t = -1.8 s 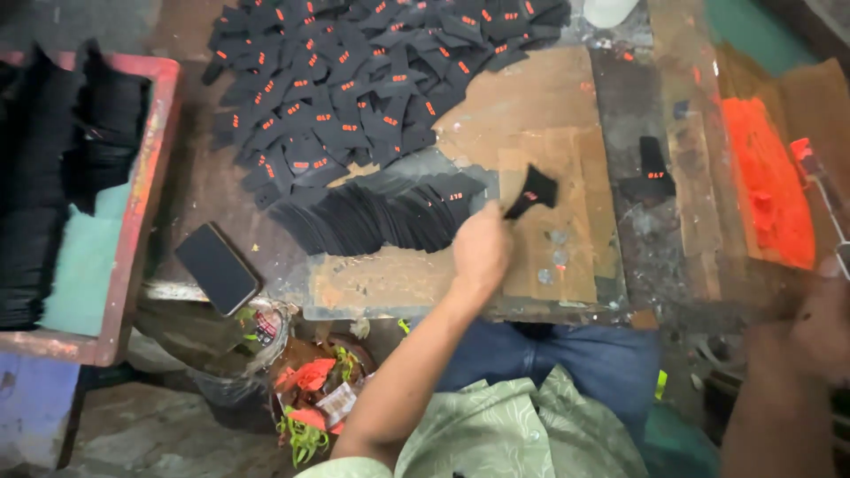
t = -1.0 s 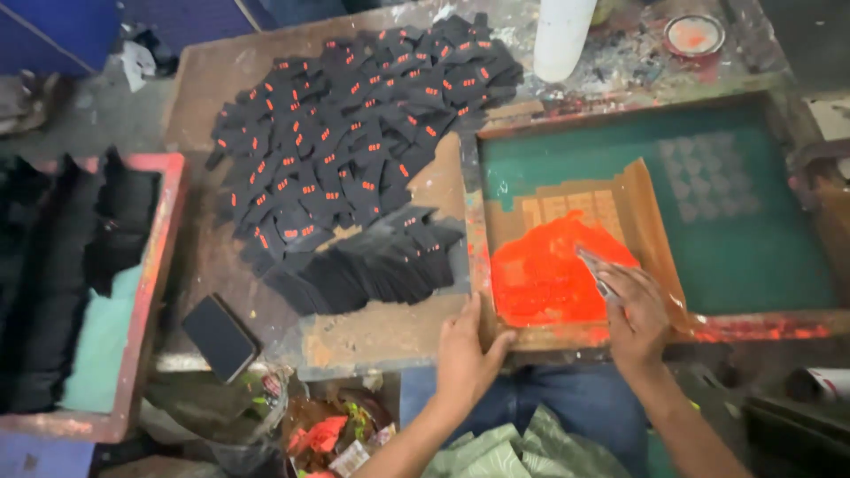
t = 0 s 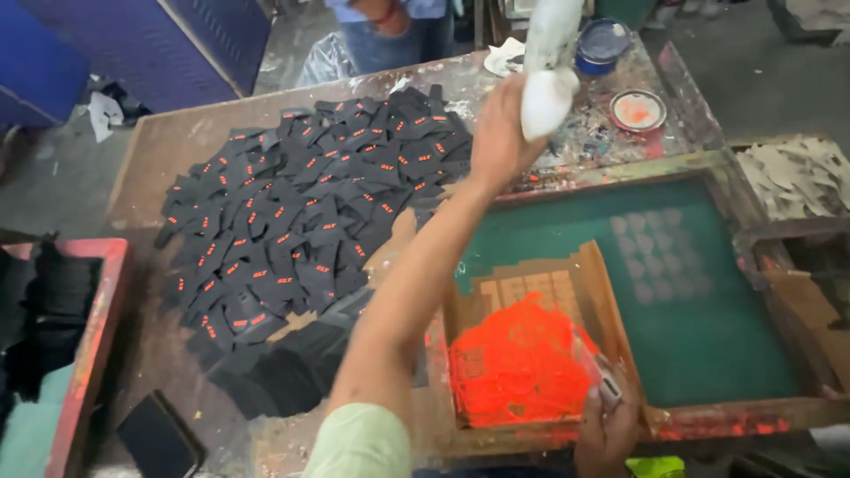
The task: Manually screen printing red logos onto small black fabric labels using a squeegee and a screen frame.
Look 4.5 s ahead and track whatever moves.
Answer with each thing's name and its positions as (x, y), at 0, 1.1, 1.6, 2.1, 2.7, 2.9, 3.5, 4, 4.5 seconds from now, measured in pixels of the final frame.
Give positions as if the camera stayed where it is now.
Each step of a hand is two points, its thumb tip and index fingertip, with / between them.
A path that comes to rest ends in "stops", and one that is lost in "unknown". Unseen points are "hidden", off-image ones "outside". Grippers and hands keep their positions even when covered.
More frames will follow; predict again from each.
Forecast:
wooden screen frame with green mesh: (624, 303) (624, 303) (624, 303) (624, 303) (597, 292) (590, 300) (594, 303) stops
small squeegee: (598, 374) (600, 355) (600, 349) (578, 367) (538, 351) (504, 343) (500, 377) (510, 417) (534, 408)
white plastic bottle: (546, 102) (485, 317) (548, 77) (545, 99) (502, 144) stops
left hand: (540, 136)/(518, 78) (489, 330)/(529, 299) (552, 125)/(522, 62) (556, 112)/(514, 65) (467, 431)/(419, 380) (460, 435)/(415, 395) (434, 404)/(415, 374) (443, 406)/(417, 372) (441, 400)/(419, 367)
right hand: (595, 393)/(610, 370) (603, 376)/(621, 360) (595, 369)/(606, 352) (584, 390)/(591, 367) (562, 372)/(551, 348) (530, 360)/(511, 343) (526, 398)/(492, 379) (536, 437)/(503, 427) (567, 453)/(534, 410)

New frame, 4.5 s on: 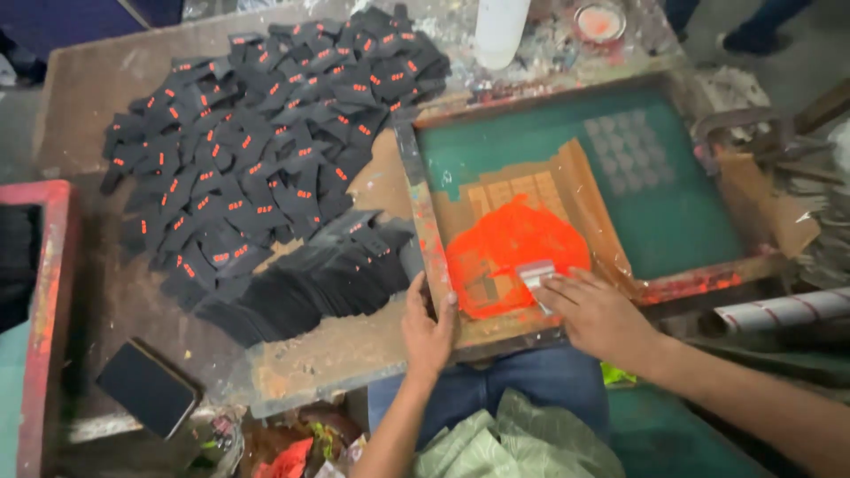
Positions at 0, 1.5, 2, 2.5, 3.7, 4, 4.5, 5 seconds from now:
wooden screen frame with green mesh: (574, 206) (542, 211) (563, 197) (561, 191) (570, 189) (565, 196) (565, 188) (566, 188)
small squeegee: (539, 283) (537, 269) (547, 261) (501, 232) (521, 229) (551, 232) (532, 251) (519, 278)
left hand: (451, 296)/(424, 274) (440, 297)/(415, 279) (456, 285)/(427, 267) stops
right hand: (570, 316)/(541, 282) (550, 292)/(549, 283) (552, 273)/(542, 258) (508, 232)/(504, 228) (557, 250)/(527, 237) (586, 251)/(558, 235) (540, 266)/(526, 244) (529, 289)/(511, 280)

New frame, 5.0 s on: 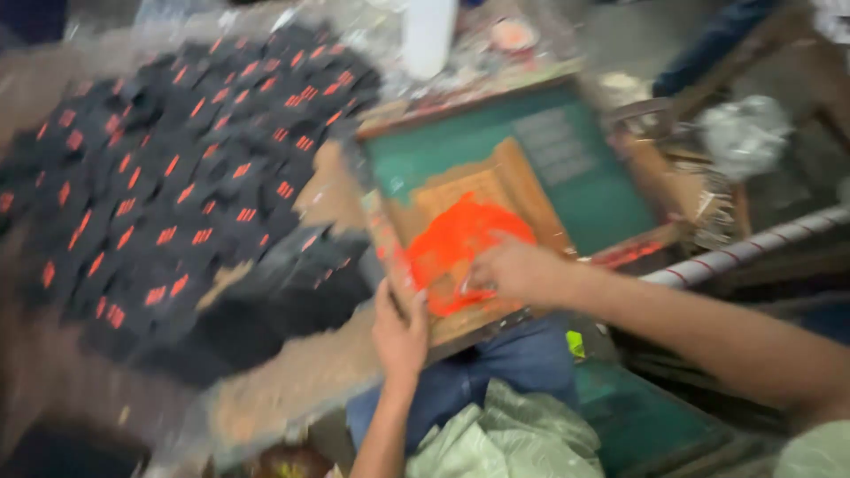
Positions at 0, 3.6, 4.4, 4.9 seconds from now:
wooden screen frame with green mesh: (505, 193) hidden (503, 222) (501, 223)
small squeegee: (475, 283) (461, 317) (474, 282) (457, 303)
right hand: (487, 292)/(468, 285) (472, 357)/(464, 336) (507, 320)/(480, 297) (495, 323)/(458, 308)

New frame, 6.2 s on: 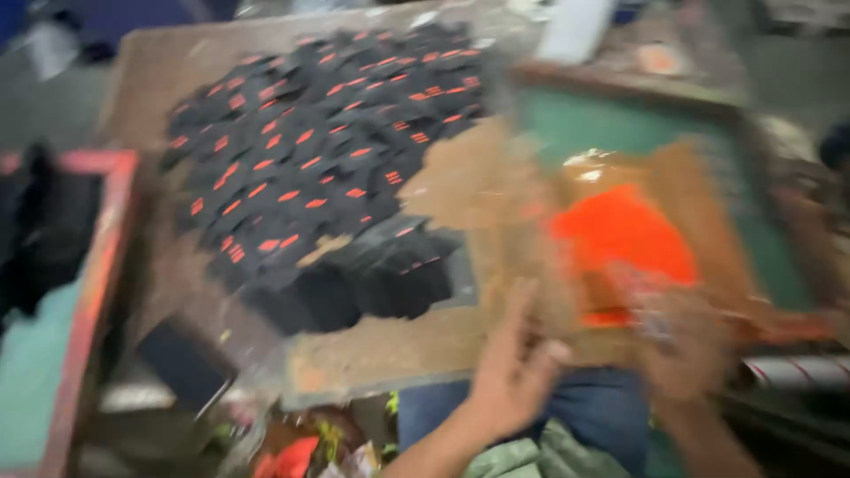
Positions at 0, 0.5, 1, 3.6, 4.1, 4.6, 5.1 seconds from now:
wooden screen frame with green mesh: (651, 212) (676, 198) (703, 184) (699, 216) (599, 249) stops
small squeegee: (644, 303) (696, 269) (761, 227) (762, 264) (599, 302) (545, 333) (528, 338)
black fabric label: hidden hidden (392, 227) (506, 282) hidden hidden hidden
left hand: (557, 352)/(529, 288) (407, 251)/(405, 229) (425, 267)/(395, 227) (541, 373)/(521, 316) (477, 326)/(454, 303) (480, 331)/(452, 304) (480, 340)/(454, 303)

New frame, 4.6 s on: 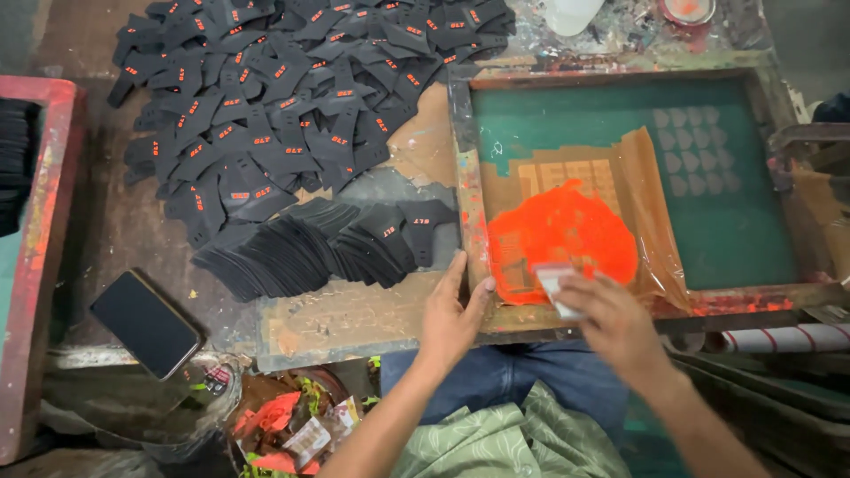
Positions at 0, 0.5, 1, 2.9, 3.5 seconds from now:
small squeegee: (559, 288) (541, 293) (519, 285) hidden (524, 272)
black fabric label: (422, 222) (422, 222) (422, 222) (526, 235) hidden
left hand: (489, 284)/(461, 254) (489, 293)/(463, 254) (488, 289)/(464, 253) (529, 303)/(536, 269) (500, 300)/(459, 259)
right hand: (577, 318)/(560, 293) (564, 316)/(543, 289) (540, 315)/(517, 292) unknown

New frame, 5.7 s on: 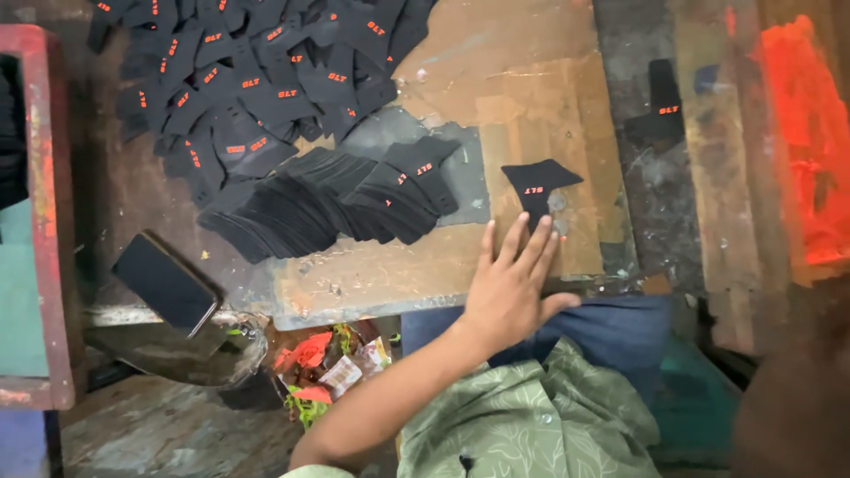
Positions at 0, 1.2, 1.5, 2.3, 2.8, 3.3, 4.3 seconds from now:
wooden screen frame with green mesh: hidden (635, 130) (731, 133) (701, 135) (669, 137) (636, 142) hidden
small squeegee: hidden (582, 234) (796, 144) (696, 184) (609, 219) (520, 219) hidden
black fabric label: (539, 183) (479, 173) (508, 197) hidden hidden hidden hidden
black fabric label: (425, 169) (425, 169) (425, 169) (522, 182) (495, 179) (465, 142) (413, 77)
left hand: (577, 298)/(550, 229) (505, 244)/(489, 199) (484, 177)/(468, 164) (555, 289)/(524, 221) (529, 266)/(503, 195) (495, 253)/(456, 217) (396, 118)/(383, 115)

